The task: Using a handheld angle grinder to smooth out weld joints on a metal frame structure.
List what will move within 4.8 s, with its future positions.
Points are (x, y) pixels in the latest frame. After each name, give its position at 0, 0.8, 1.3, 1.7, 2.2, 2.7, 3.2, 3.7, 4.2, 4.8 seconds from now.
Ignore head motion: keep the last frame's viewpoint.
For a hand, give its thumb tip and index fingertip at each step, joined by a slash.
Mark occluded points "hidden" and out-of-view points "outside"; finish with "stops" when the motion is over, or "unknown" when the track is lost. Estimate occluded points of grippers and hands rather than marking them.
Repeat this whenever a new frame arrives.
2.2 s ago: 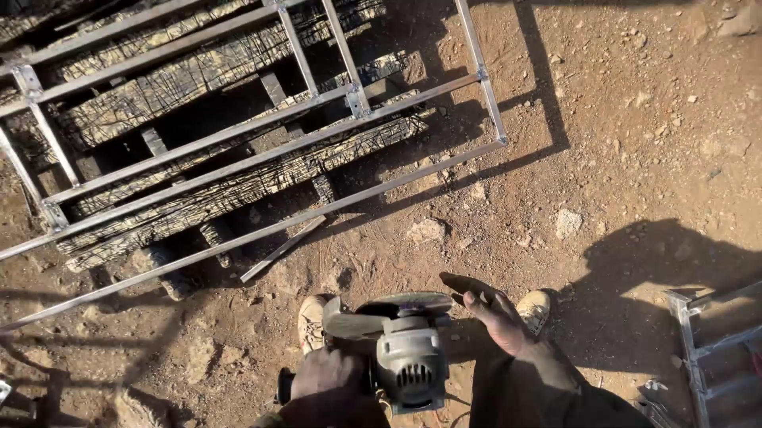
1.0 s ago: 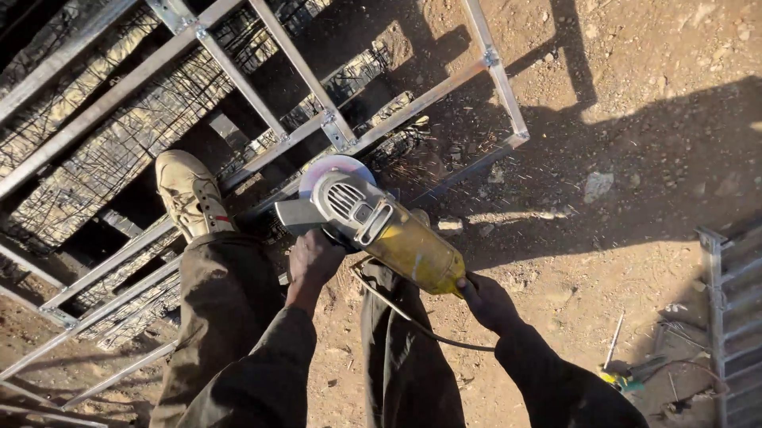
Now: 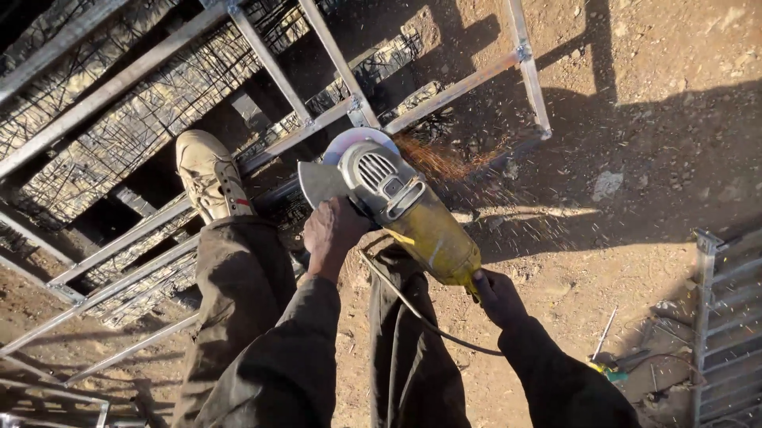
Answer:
yellow and gray angle grinder: (407, 209) (397, 187) (394, 178) (401, 184) (400, 201) (409, 208) (408, 212) (410, 213) (401, 216) (393, 189)
left hand: (356, 216)/(345, 217) (344, 199)/(332, 197) (334, 182)/(328, 196) (348, 186)/(337, 192) (351, 206)/(335, 209) (337, 195)/(330, 202) (367, 211)/(353, 213) (360, 199)/(349, 210) (350, 215)/(348, 223) (330, 187)/(333, 196)
right hand: (477, 269)/(473, 294) (474, 251)/(470, 277) (465, 247)/(457, 269) (471, 248)/(468, 278) (475, 259)/(475, 286) (470, 277)/(460, 298) (473, 282)/(468, 302) (468, 282)/(460, 303) (467, 278)/(462, 295) (461, 250)/(459, 273)

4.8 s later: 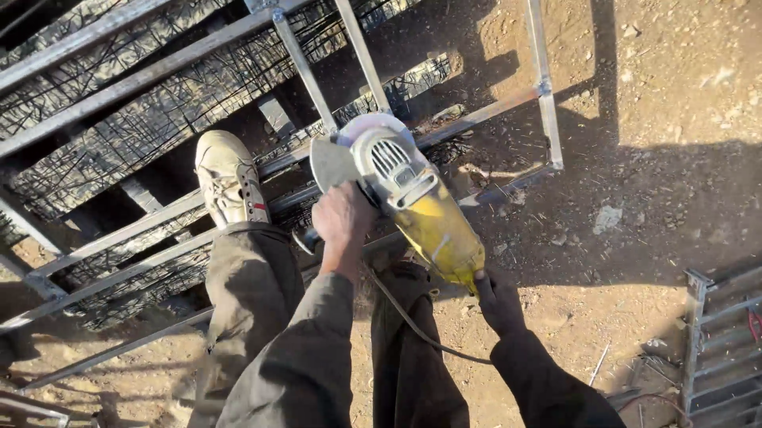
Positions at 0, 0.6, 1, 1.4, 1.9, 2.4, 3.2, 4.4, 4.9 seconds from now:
yellow and gray angle grinder: (416, 200) (372, 203) (378, 210) (386, 208) (352, 96) (337, 88) (347, 90) (291, 22) (265, 28)
left hand: (353, 193)/(355, 203) (306, 208)/(309, 215) (304, 208)/(300, 218) (315, 202)/(314, 218) (302, 129)/(290, 130) (262, 102)/(255, 110) (284, 111)/(272, 117) (235, 57)/(209, 53) (201, 48)/(171, 39)
right hand: (479, 266)/(475, 291) (451, 262)/(447, 286) (453, 268)/(451, 296) (450, 278)/(446, 299) (459, 148)/(476, 184) (464, 149)/(489, 187) (470, 139)/(491, 177) (420, 81)/(438, 134) (369, 114)/(373, 172)

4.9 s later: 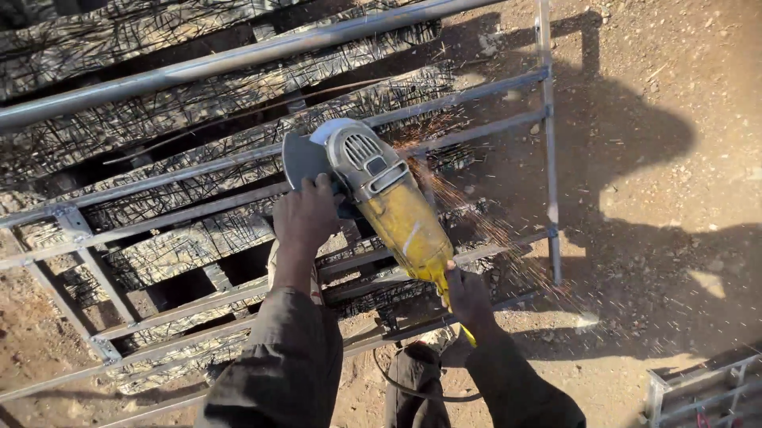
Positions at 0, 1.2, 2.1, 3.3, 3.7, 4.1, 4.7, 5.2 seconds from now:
yellow and gray angle grinder: (389, 194) (417, 196) (412, 179) (405, 199) (393, 204) (398, 221) (415, 221) (419, 222)
left hand: (342, 202)/(321, 191) (364, 205)/(355, 197) (365, 204)/(353, 199) (344, 208)/(334, 211) (335, 188)/(325, 209) (340, 217)/(330, 230) (362, 236)/(358, 239) (363, 228)/(355, 233)
right hand: (454, 262)/(448, 301) (496, 255)/(502, 283) (508, 225)/(515, 262) (485, 248)/(496, 274) (460, 261)/(453, 292) (473, 269)/(475, 302) (495, 270)/(498, 287) (486, 281)/(505, 289)

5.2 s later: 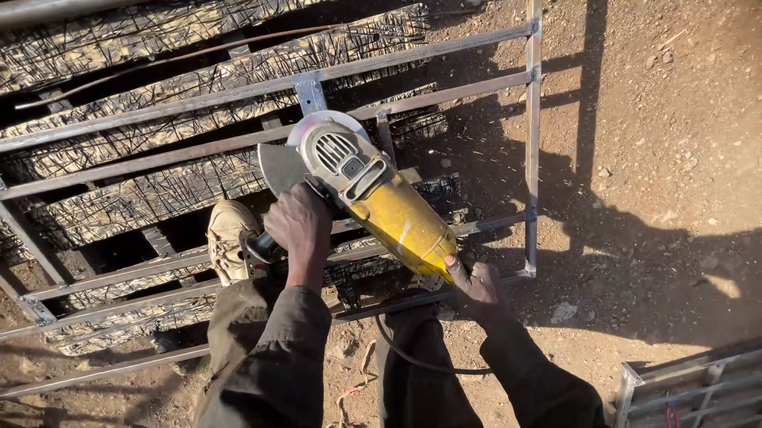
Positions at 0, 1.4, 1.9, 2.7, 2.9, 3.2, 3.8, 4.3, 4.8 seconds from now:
yellow and gray angle grinder: (371, 194) (428, 187) (437, 188) (418, 190) (402, 187) (404, 195) (428, 169) (393, 305) (438, 313)
left hand: (306, 196)/(298, 201) (362, 200)/(357, 199) (374, 193)/(363, 196) (337, 166)/(333, 194) (338, 156)/(324, 180) (324, 177)/(316, 198) (365, 171)/(360, 180) (344, 291)/(338, 304) (410, 318)/(395, 316)
right hand: (440, 265)/(461, 275) (505, 258)/(511, 294) (513, 262)/(522, 294) (481, 252)/(474, 294) (467, 255)/(462, 293) (479, 263)/(471, 293) (498, 238)/(500, 249) (446, 374)/(441, 379) (477, 372)/(466, 378)

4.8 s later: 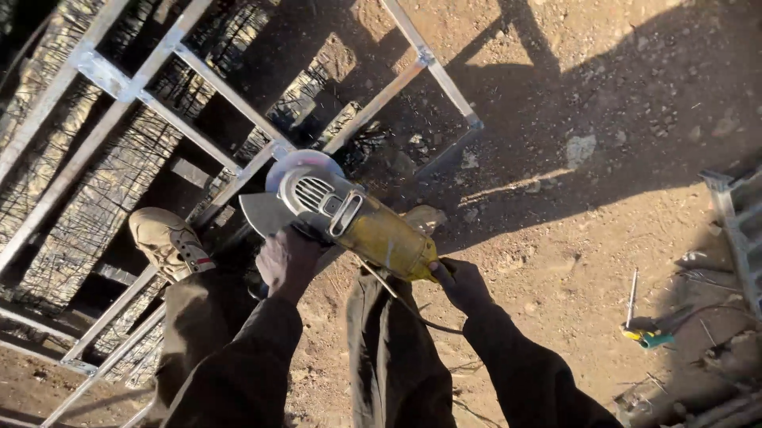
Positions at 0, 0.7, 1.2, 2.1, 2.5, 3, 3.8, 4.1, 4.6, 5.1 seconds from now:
yellow and gray angle grinder: (355, 221) (451, 129) (457, 138) (452, 143) (458, 129) (449, 116) (435, 148) (450, 151) (449, 152) (483, 204)
left hand: (316, 240)/(307, 245) (403, 117)/(390, 105) (406, 131)/(395, 122) (405, 135)/(396, 121) (411, 125)/(398, 109) (383, 106)/(368, 96) (379, 142)/(365, 129) (415, 138)/(403, 121) (408, 140)/(396, 116) (455, 191)/(447, 171)
right hand: (431, 261)/(433, 272) (500, 210)/(484, 230) (506, 220)/(494, 250) (503, 225)/(490, 247) (516, 210)/(501, 233) (527, 189)/(504, 224) (493, 226)/(484, 257) (484, 239)/(471, 254) (480, 238)/(465, 255) (498, 291)/(483, 304)

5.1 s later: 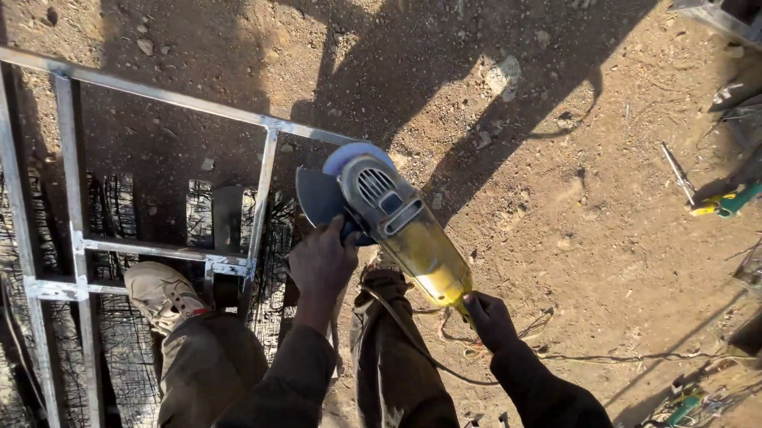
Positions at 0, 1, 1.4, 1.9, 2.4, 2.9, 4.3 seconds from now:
yellow and gray angle grinder: (402, 226) (412, 226) (408, 226) (411, 227) (407, 234) (405, 237) (493, 207)
left hand: (357, 240)/(343, 223) (364, 239)/(352, 221) (363, 237)/(350, 220) (365, 237)/(349, 220) (364, 246)/(351, 226) (365, 246)/(352, 230) (456, 119)/(461, 125)
right hand: (467, 294)/(461, 311) (476, 293)/(468, 308) (473, 294)/(468, 306) (475, 294)/(470, 301) (469, 298)/(462, 311) (460, 299)/(452, 305) (532, 211)/(521, 257)

